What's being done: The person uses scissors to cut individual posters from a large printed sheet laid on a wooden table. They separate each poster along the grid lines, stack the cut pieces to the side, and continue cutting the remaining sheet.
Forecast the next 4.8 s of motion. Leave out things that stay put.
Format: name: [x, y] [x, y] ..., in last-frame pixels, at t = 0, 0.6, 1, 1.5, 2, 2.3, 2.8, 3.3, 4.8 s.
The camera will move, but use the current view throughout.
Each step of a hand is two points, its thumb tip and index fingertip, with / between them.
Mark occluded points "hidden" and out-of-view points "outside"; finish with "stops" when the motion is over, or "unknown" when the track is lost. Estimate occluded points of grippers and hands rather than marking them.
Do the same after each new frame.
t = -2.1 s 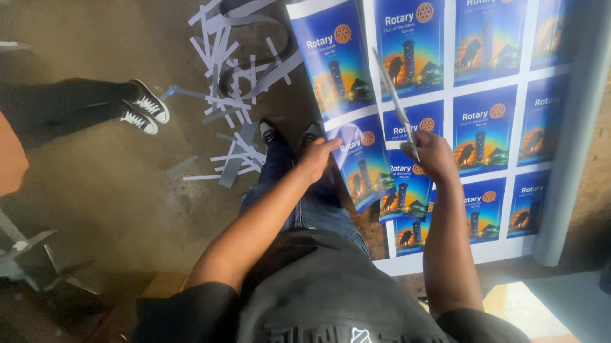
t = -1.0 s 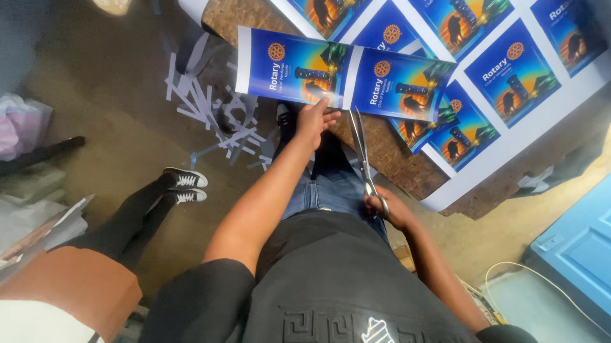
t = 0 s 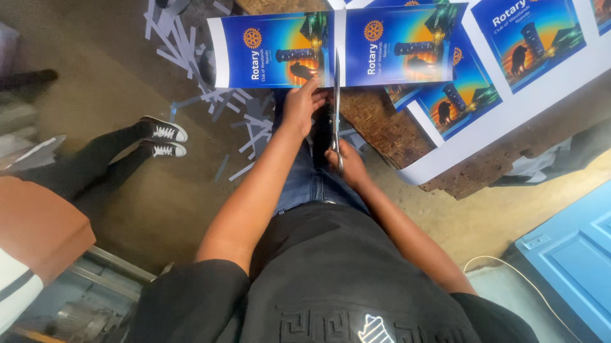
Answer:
large metal scissors: [336, 114] [339, 113] [338, 115] [336, 115] [337, 112] [337, 110] [338, 107] [337, 104] [340, 94]
cut Rotary poster: [399, 46] [398, 45] [396, 45] [395, 46] [394, 44] [394, 43] [394, 46] [391, 45] [392, 33]
right hand: [326, 152]/[329, 154] [327, 147]/[334, 154] [328, 146]/[333, 153] [327, 145]/[333, 155] [327, 139]/[333, 147] [327, 138]/[333, 147] [326, 133]/[331, 140] [327, 132]/[332, 139] [332, 122]/[337, 127]

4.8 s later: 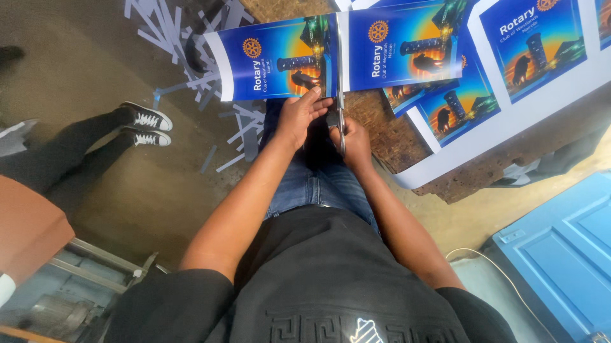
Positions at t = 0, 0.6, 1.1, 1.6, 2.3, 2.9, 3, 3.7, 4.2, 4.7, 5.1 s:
large metal scissors: [341, 98] [340, 92] [340, 92] [340, 95] [386, 137] [438, 167] [434, 164] [439, 168] [443, 142] [435, 33] outside
cut Rotary poster: [273, 59] [273, 58] [274, 59] [280, 60] [303, 58] [423, 56] [423, 56] [421, 48] [337, 36] outside outside
cut Rotary poster: [404, 45] [402, 42] [401, 42] [419, 40] [419, 40] [419, 40] [419, 40] [438, 24] hidden hidden hidden
left hand: [321, 88]/[321, 94] [319, 87]/[318, 95] [320, 88]/[319, 94] [321, 90]/[318, 96] [351, 99]/[352, 107] [452, 114]/[447, 116] [421, 115]/[419, 111] [364, 46]/[352, 46] [285, 42]/[284, 35] outside unknown
right hand: [331, 126]/[336, 132] [330, 122]/[336, 128] [331, 123]/[336, 129] [330, 123]/[334, 129] [372, 172]/[378, 178] [410, 199]/[409, 205] [407, 197]/[407, 203] [412, 199]/[413, 205] [417, 170]/[417, 178] [400, 76]/[414, 88] outside/[402, 3]

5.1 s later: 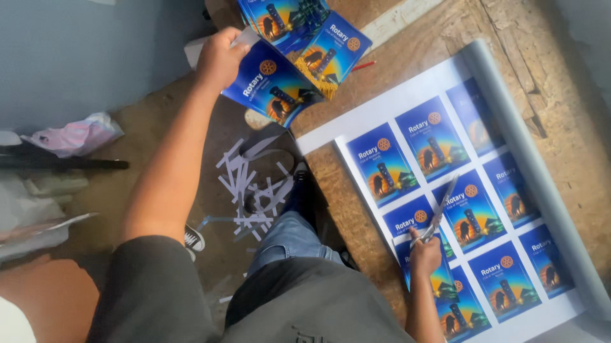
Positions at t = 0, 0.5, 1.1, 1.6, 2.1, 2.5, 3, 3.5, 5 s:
large metal scissors: [437, 215] [441, 224] [441, 228] [440, 229] [438, 224] [440, 227] [442, 221] [498, 311] [471, 328]
cut Rotary poster: [269, 84] [270, 31] [268, 12] stops
large rolled sheet of printed posters: [466, 210] [466, 210] [466, 210] [466, 210] [466, 210] [466, 210] [466, 210] [477, 218] [466, 221]
Rotary pennant with gold fringe: [330, 55] [330, 55] [330, 55] [342, 76] hidden hidden hidden hidden hidden
left hand: [248, 50]/[248, 50] outside outside [349, 30]/[355, 29] unknown
right hand: [414, 230]/[425, 246] [414, 235]/[426, 252] [414, 233]/[426, 251] [413, 235]/[424, 254] [411, 230]/[421, 249] [413, 232]/[423, 251] [414, 233]/[426, 246] [474, 334]/[479, 339] outside

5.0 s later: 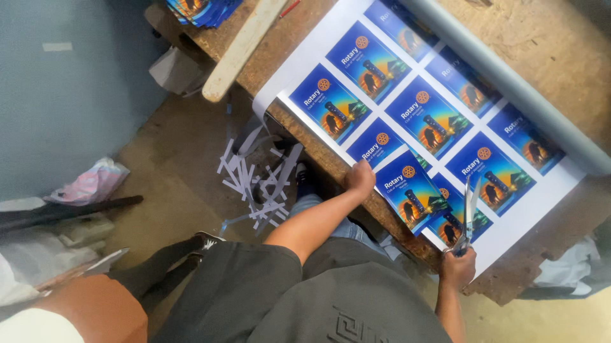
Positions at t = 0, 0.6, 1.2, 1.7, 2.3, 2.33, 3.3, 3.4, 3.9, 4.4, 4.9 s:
large metal scissors: [468, 221] [419, 160] [387, 126] [389, 127] [388, 121] [388, 122] [449, 197] [447, 199] [447, 201] [441, 174] [439, 175]
cut Rotary poster: [411, 191] [311, 105] outside outside outside stops
large rolled sheet of printed posters: [430, 119] [430, 119] [430, 119] [430, 119] [430, 119] [428, 124] [417, 125] [417, 124] [411, 139] [419, 134] [428, 123]
left hand: [367, 170]/[367, 171] [273, 96]/[274, 89] outside outside [298, 49]/[300, 35] [309, 61]/[312, 46] [340, 120]/[353, 92] [339, 121]/[353, 92] [330, 127]/[339, 107] [403, 91]/[420, 70] [473, 25]/outside
right hand: [451, 251]/[462, 248] [404, 186]/[416, 195] [365, 143]/[380, 148] [366, 143]/[384, 154] [363, 139]/[379, 153] [364, 141]/[379, 155] [432, 219]/[457, 215] [432, 219]/[454, 215] [426, 216]/[436, 224] [416, 186]/[429, 199] [415, 188]/[426, 200]

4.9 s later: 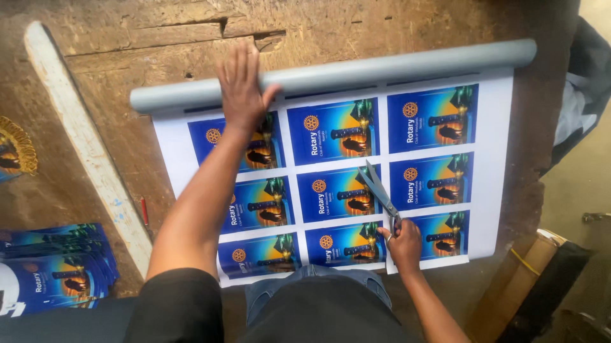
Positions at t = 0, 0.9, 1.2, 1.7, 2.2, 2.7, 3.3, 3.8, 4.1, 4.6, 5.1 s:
large rolled sheet of printed posters: [336, 167] [333, 134] [334, 135] [334, 135] [334, 135] [334, 135] [362, 132] [354, 127] [357, 136] stops
left hand: [279, 84]/[254, 51] [266, 249]/[250, 233] [266, 264]/[251, 249] [222, 289]/[205, 281] [178, 284]/[159, 275] [200, 192]/[181, 178] [193, 194]/[177, 177] [192, 193]/[176, 175] [190, 192]/[174, 176] [178, 204]/[171, 189] [169, 275]/[130, 267]
right hand: [379, 231]/[397, 232] [377, 232]/[397, 231] [380, 227]/[398, 223] [378, 231]/[390, 222] [232, 265]/[236, 251] [223, 213]/[233, 201] outside outside [238, 48]/[240, 36] [160, 214]/[167, 208] [143, 210]/[153, 206]

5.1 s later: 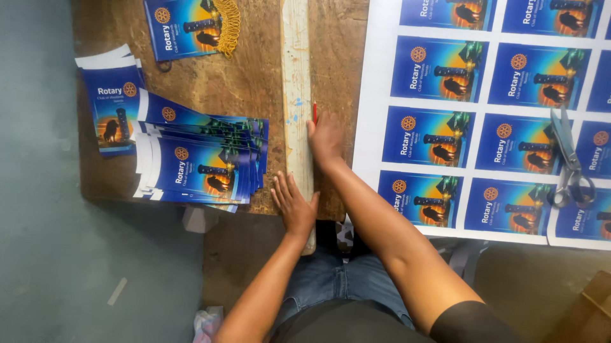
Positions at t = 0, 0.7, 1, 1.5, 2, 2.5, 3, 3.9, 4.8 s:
long white wooden straightedge: [298, 95] [294, 95] [310, 106] [370, 103] [368, 90] [361, 84] [354, 97] [356, 131] [360, 112]
short red pencil: [315, 112] [318, 126] [330, 156] [349, 208] [369, 262] [357, 241] [361, 243] [371, 243] [363, 242]
left hand: [319, 196]/[291, 176] [308, 195]/[289, 169] [333, 204]/[315, 182] [375, 207]/[362, 189] [382, 179]/[369, 161] [383, 132]/[382, 111] [392, 62]/[392, 61] [358, 94]/[346, 85] [374, 122]/[360, 94]
right hand: [309, 125]/[322, 123] [318, 129]/[324, 125] [358, 179]/[363, 178] [363, 265]/[357, 259] [364, 243]/[361, 255] [349, 236]/[346, 247] [350, 237]/[348, 252] [361, 234]/[357, 248] [357, 235]/[353, 245]

